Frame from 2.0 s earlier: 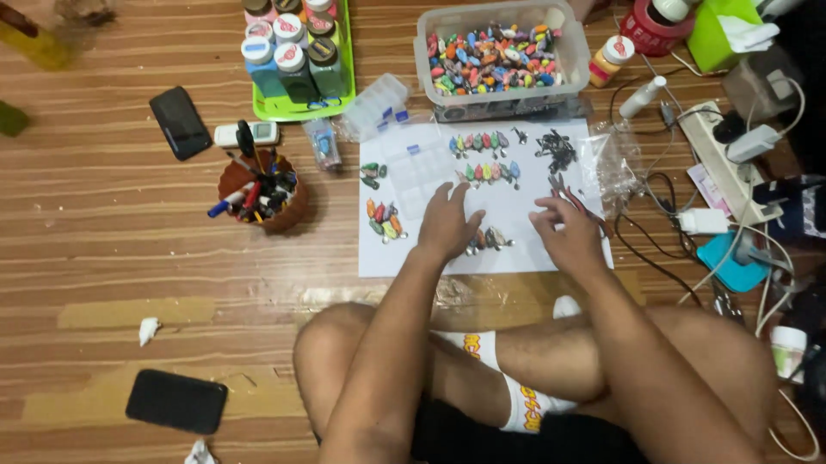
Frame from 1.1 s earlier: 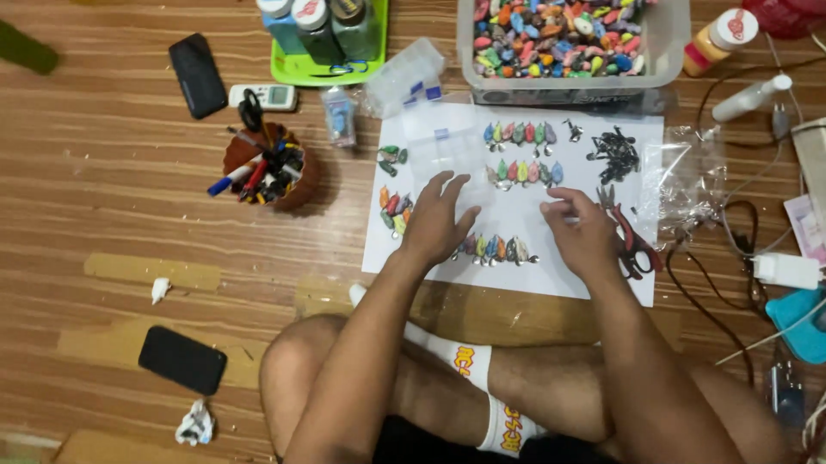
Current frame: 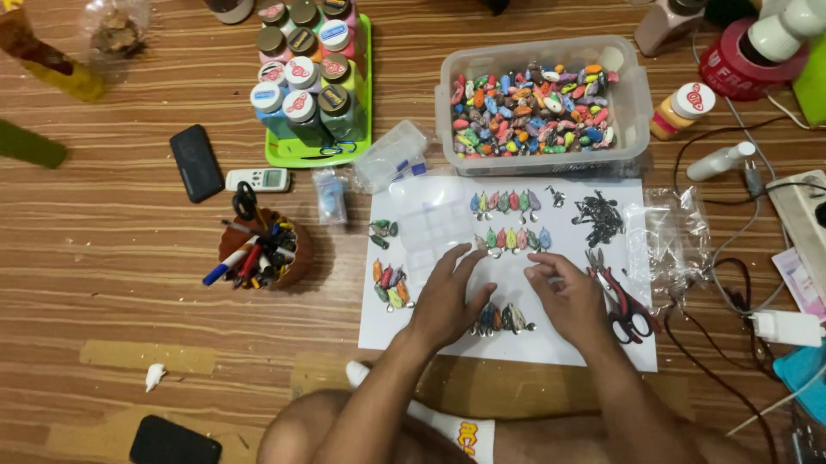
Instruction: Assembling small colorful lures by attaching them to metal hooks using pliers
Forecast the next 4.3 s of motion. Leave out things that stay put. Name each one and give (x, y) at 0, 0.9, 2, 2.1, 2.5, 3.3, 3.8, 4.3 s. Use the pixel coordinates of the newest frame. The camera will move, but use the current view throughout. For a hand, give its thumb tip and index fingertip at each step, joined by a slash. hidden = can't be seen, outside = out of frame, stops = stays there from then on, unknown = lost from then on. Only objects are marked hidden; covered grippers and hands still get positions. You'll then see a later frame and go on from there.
left hand: (492, 286)/(482, 252) (492, 288)/(482, 251) (488, 287)/(480, 251) (489, 287)/(482, 251) (490, 283)/(482, 249) (491, 271)/(484, 235) (488, 296)/(477, 256) (467, 338)/(450, 296)
right hand: (530, 277)/(529, 260) (529, 280)/(531, 267) (531, 282)/(531, 269) (530, 282)/(531, 269) (526, 280)/(528, 269) (531, 270)/(530, 259) (524, 286)/(526, 274) (523, 316)/(522, 300)

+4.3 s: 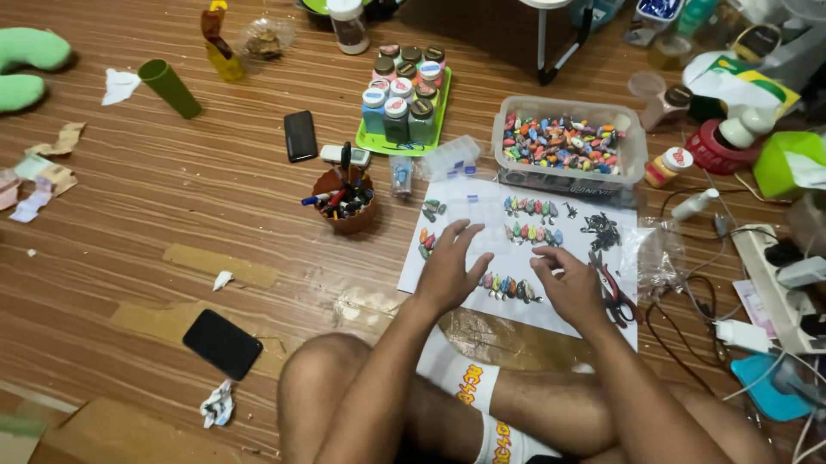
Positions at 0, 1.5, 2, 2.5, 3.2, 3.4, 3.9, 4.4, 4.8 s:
metal hook with spinner blade: hidden hidden hidden outside outside outside outside (444, 80) (496, 171)
left hand: (491, 257)/(482, 225) outside outside outside outside outside (407, 0)/outside (444, 100)/(443, 92) (489, 168)/(492, 164)
right hand: (532, 264)/(533, 254) outside outside outside outside outside (406, 15)/outside (446, 82)/(442, 69) (495, 177)/(497, 176)

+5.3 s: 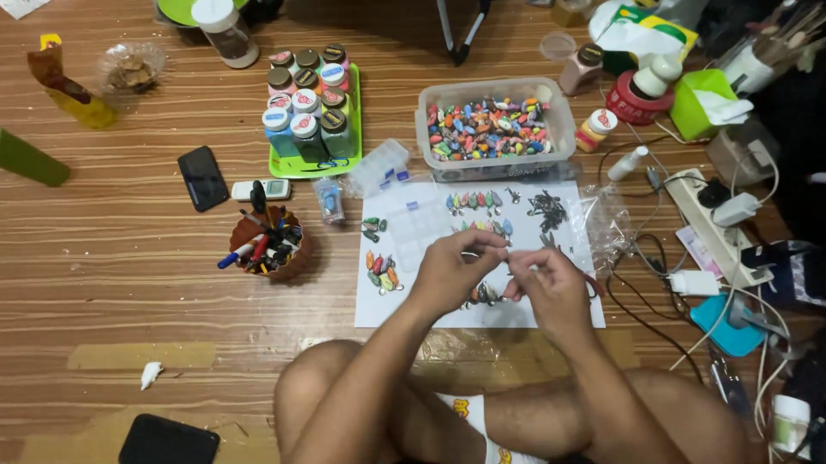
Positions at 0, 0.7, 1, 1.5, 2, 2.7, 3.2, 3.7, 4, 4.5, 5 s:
small pliers with curved red handles: hidden (561, 240) (561, 240) (565, 240) (570, 230) (533, 245) (491, 272) (482, 274) (471, 285) (450, 298) (449, 295)
metal hook with spinner blade: (507, 255) (512, 273) (524, 273) (590, 247) (603, 230) (563, 257) (511, 274) (502, 276) (494, 284) (474, 301) (473, 297)
left hand: (501, 258)/(503, 244) (513, 260)/(512, 248) (521, 265)/(522, 255) (563, 260)/(552, 251) (576, 246)/(561, 244) (534, 258)/(532, 258) (491, 283)/(489, 282) (480, 289)/(479, 282) (469, 299)/(460, 297) (451, 311)/(436, 313) (452, 306)/(432, 312)
right hand: (515, 265)/(517, 264) (520, 282)/(518, 276) (528, 288)/(528, 284) (596, 245)/(597, 244) (613, 232)/(614, 233) (575, 260)/(578, 266) (521, 284)/(526, 289) (513, 285)/(519, 289) (503, 294)/(506, 297) (562, 292)/(582, 274) (556, 291)/(557, 285)

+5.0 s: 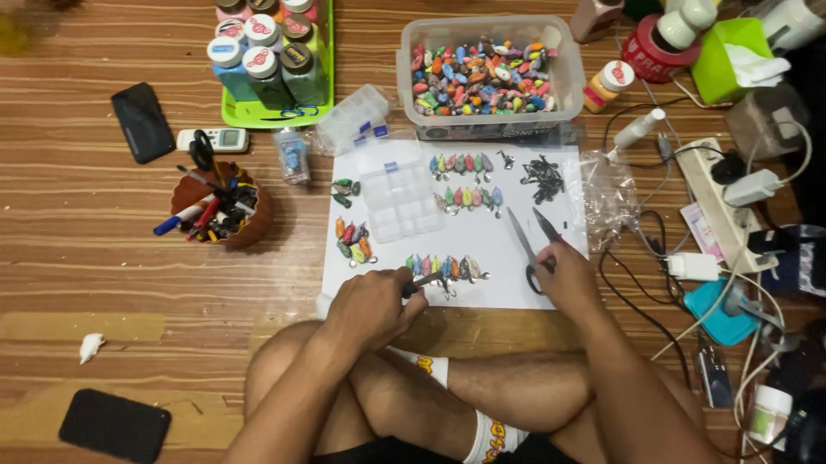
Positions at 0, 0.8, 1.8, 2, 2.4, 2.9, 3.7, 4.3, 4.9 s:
long-nose pliers with red handles: (552, 236) (565, 239) (501, 283) (502, 283) (502, 283) (501, 281) (503, 278) (500, 283) (498, 329)
small pliers with curved red handles: (418, 284) (409, 297) (420, 254) (421, 256) (425, 259) (426, 255) (428, 255) (428, 255) (426, 262)
metal hook with spinner blade: (447, 284) (438, 296) (450, 266) (452, 270) (453, 275) (456, 271) (460, 271) (457, 267) (456, 274)
left hand: (421, 295)/(401, 298) (411, 306)/(395, 302) (422, 266)/(405, 261) (422, 271)/(407, 266) (427, 272)/(410, 270) (430, 269)/(412, 265) (431, 269)/(419, 273) (429, 269)/(419, 273) (427, 277)/(415, 269)
right hand: (540, 270)/(541, 263) (570, 263)/(584, 270) (516, 295)/(501, 282) (513, 294)/(498, 277) (513, 292)/(501, 281) (512, 291)/(499, 274) (509, 287)/(499, 280) (464, 280)/(469, 283) (500, 346)/(481, 333)

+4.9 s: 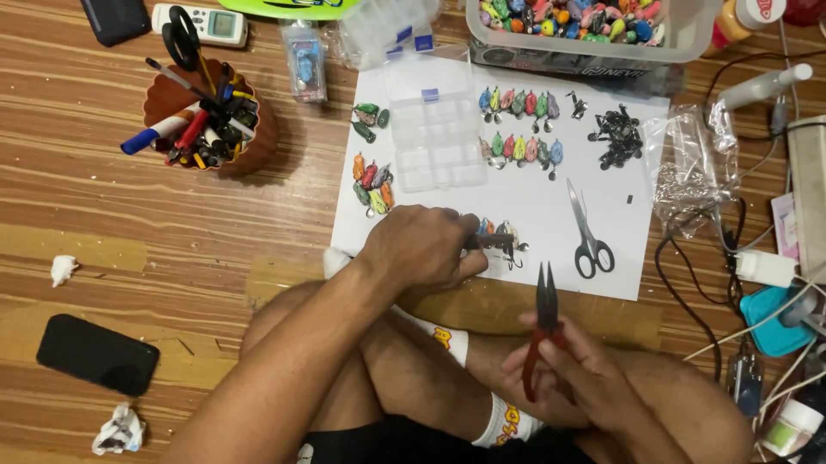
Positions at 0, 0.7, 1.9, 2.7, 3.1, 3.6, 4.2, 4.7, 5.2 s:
long-nose pliers with red handles: (547, 324) (523, 317) (533, 320) (521, 313) (530, 330) (619, 231) (655, 160) (637, 155) (636, 142)
small pliers with curved red handles: (481, 241) (474, 246) (470, 237) (481, 246) (476, 242) (500, 212) (530, 209) (488, 198) (488, 198)
metal hook with spinner blade: (511, 254) (501, 257) (503, 249) (505, 258) (506, 257) (552, 219) (588, 185) (596, 164) (575, 175)
left hand: (476, 252)/(459, 236) (471, 256)/(452, 251) (470, 247)/(444, 242) (485, 252)/(458, 241) (483, 252)/(453, 241) (508, 235)/(489, 209) (534, 208)/(531, 196) (590, 157)/(596, 159) (532, 192)/(547, 170)
right hand: (547, 346)/(522, 320) (531, 332)/(502, 326) (538, 339)/(514, 315) (505, 349)/(501, 329) (514, 357)/(505, 324) (576, 224)/(568, 234) (620, 174)/(606, 181) (612, 167)/(599, 171) (615, 162)/(606, 161)

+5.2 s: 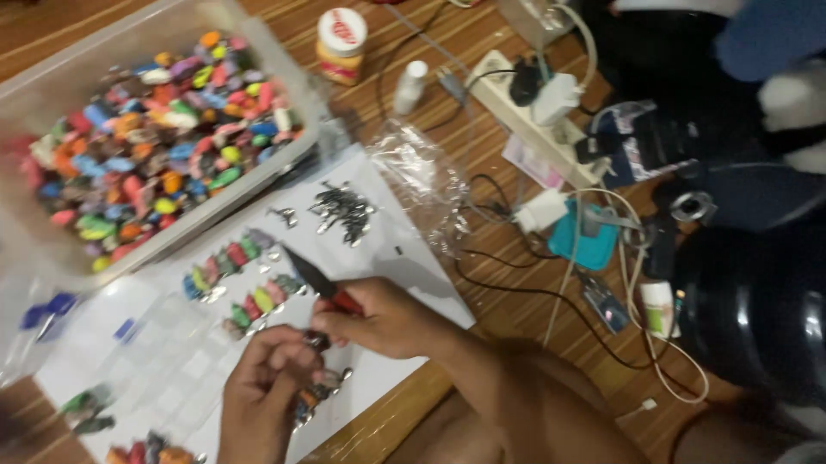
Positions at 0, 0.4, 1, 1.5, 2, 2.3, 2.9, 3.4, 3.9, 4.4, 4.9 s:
long-nose pliers with red handles: (328, 289) (345, 296) (350, 308) (443, 297) (634, 368) (645, 383) (653, 398) (664, 405) (640, 403) (647, 401) (701, 404)
metal hook with spinner blade: (315, 340) (314, 341) (269, 355) (386, 356) (590, 356) (595, 366) (612, 383) (630, 390) (613, 383) (627, 376) (662, 390)
left hand: (303, 371)/(301, 338) (283, 361)/(292, 334) (275, 389)/(256, 342) (350, 364)/(346, 329) (585, 387)/(599, 345) (621, 404)/(642, 362) (638, 426)/(670, 386) (675, 438)/(706, 398) (632, 420)/(675, 394) (613, 403)/(638, 359) (653, 424)/(667, 404)
right hand: (322, 327)/(319, 323) (347, 331)/(343, 331) (361, 343)/(361, 342) (450, 324)/(443, 311) (648, 389)/(623, 357) (657, 402)/(630, 370) (670, 424)/(643, 387) (674, 427)/(655, 392) (639, 419)/(636, 404) (649, 416)/(634, 389) (666, 410)/(659, 391)

